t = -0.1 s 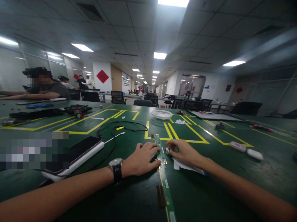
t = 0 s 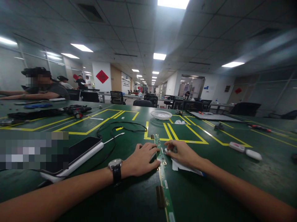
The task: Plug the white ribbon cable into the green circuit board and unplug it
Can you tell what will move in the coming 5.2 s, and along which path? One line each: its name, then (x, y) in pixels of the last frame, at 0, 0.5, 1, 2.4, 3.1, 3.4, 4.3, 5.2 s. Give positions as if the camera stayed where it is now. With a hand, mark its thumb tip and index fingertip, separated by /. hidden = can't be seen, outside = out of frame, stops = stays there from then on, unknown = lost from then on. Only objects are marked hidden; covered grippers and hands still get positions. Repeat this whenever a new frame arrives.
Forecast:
long green circuit board: (162, 171) (161, 173) (162, 167) (175, 142) (178, 141) (170, 146) (164, 171) (164, 171)
white ribbon cable with blue end: (186, 168) (180, 166) (180, 165) hidden (203, 160) (203, 160) (196, 163) (187, 166)
left hand: (161, 162)/(162, 152) (161, 162)/(164, 152) (161, 160)/(164, 150) (160, 159)/(165, 153) (161, 164)/(165, 155) (158, 154)/(163, 149) (163, 170)/(165, 159) (163, 170)/(164, 160)
right hand: (167, 153)/(164, 146) (166, 153)/(162, 148) (167, 151)/(163, 152) (182, 144)/(179, 139) (186, 140)/(183, 137) (180, 143)/(176, 140) (179, 150)/(175, 147) (171, 153)/(170, 153)

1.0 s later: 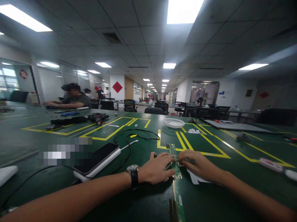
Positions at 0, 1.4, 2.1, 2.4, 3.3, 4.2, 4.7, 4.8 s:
long green circuit board: (177, 179) (189, 153) (192, 151) (184, 157) (179, 183) stops
white ribbon cable with blue end: (197, 179) hidden (225, 176) (225, 176) (216, 178) (205, 180) stops
left hand: (175, 171)/(179, 161) (174, 170)/(180, 164) (176, 175)/(180, 166) (173, 164)/(178, 159) (178, 182)/(180, 171) (179, 183)/(179, 172) (179, 183)/(181, 169) (179, 182)/(181, 169)
right hand: (182, 162)/(177, 162) (197, 155)/(194, 150) (202, 152)/(198, 148) (195, 155)/(191, 151) (194, 162)/(190, 158) (186, 165)/(185, 165) stops

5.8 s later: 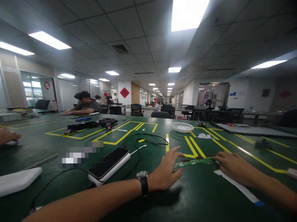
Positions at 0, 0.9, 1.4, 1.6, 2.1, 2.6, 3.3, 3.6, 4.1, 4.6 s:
long green circuit board: (197, 162) (200, 159) (194, 159) (192, 157) (194, 157) (195, 157) (194, 157) (191, 164) (183, 175) (189, 190)
white ribbon cable with blue end: (239, 186) (239, 186) (239, 186) (239, 186) (239, 186) (239, 186) (239, 186) (239, 186) (239, 186) (229, 198)
left hand: (181, 172)/(186, 158) (178, 177)/(188, 171) (177, 178)/(188, 173) (178, 179)/(187, 174) (180, 180)/(189, 176) (180, 180)/(188, 175) (181, 176)/(189, 173) (181, 173)/(189, 173) (175, 162)/(182, 161) (185, 196)/(195, 188)
right hand: (219, 164)/(211, 159) (229, 165)/(218, 160) (217, 167)/(205, 159) (213, 166)/(203, 158) (211, 162)/(202, 159) (212, 163)/(202, 158) (207, 166)/(200, 159) (204, 172)/(196, 167) (203, 175)/(193, 170) (202, 172)/(195, 171)

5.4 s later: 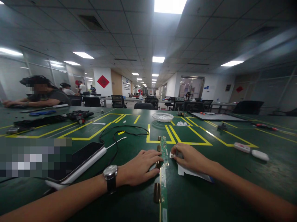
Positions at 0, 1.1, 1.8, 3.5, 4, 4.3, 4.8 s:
long green circuit board: (164, 173) (164, 173) (164, 173) (171, 149) (171, 149) (165, 151) (163, 173)
white ribbon cable with blue end: (193, 173) (188, 174) (186, 167) (194, 180) (194, 180) (194, 180) (196, 187)
right hand: (175, 157)/(172, 155) (174, 156)/(173, 154) (172, 155)/(171, 155) (176, 154)/(177, 149) (176, 156)/(175, 149) (172, 160)/(168, 150) (171, 164)/(165, 160)

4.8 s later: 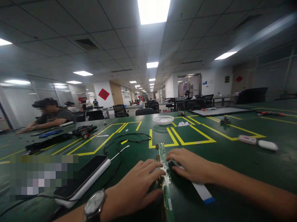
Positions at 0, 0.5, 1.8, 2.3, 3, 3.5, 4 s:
long green circuit board: (166, 178) (166, 183) (170, 198) (164, 172) (166, 155) (164, 153) (164, 152)
white ribbon cable with blue end: (200, 188) (205, 186) (184, 175) (202, 170) (191, 175) stops
left hand: (161, 193)/(168, 177) (165, 193)/(170, 176) (164, 191)/(168, 179) (155, 173)/(157, 166) (147, 168)/(150, 162) (149, 171)/(150, 164) (149, 167)/(149, 160)
right hand: (174, 167)/(167, 163) (183, 163)/(178, 152) (169, 163)/(167, 163) (180, 154)/(173, 154) (181, 152)/(186, 150) (181, 156)/(182, 149) (178, 155)/(177, 151)

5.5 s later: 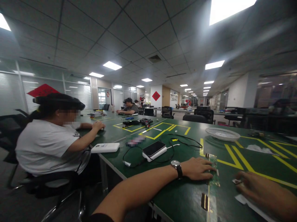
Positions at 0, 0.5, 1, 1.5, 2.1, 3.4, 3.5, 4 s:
long green circuit board: (214, 187) (210, 196) (211, 202) (209, 199) (207, 200) (228, 172) (227, 170) (221, 202)
white ribbon cable with blue end: (255, 208) (262, 208) (247, 201) (246, 200) (247, 201) (279, 219) stops
left hand: (215, 177)/(218, 171) (214, 176)/(217, 169) (215, 178)/(217, 171) (214, 177)/(217, 172) (213, 178)/(217, 173) (209, 170)/(209, 165) (209, 168)/(208, 163) (209, 170)/(215, 166)
right hand: (236, 184)/(236, 181) (232, 180)/(232, 180) (225, 177)/(223, 177) (224, 177)/(224, 178) (223, 177)/(227, 179) unknown

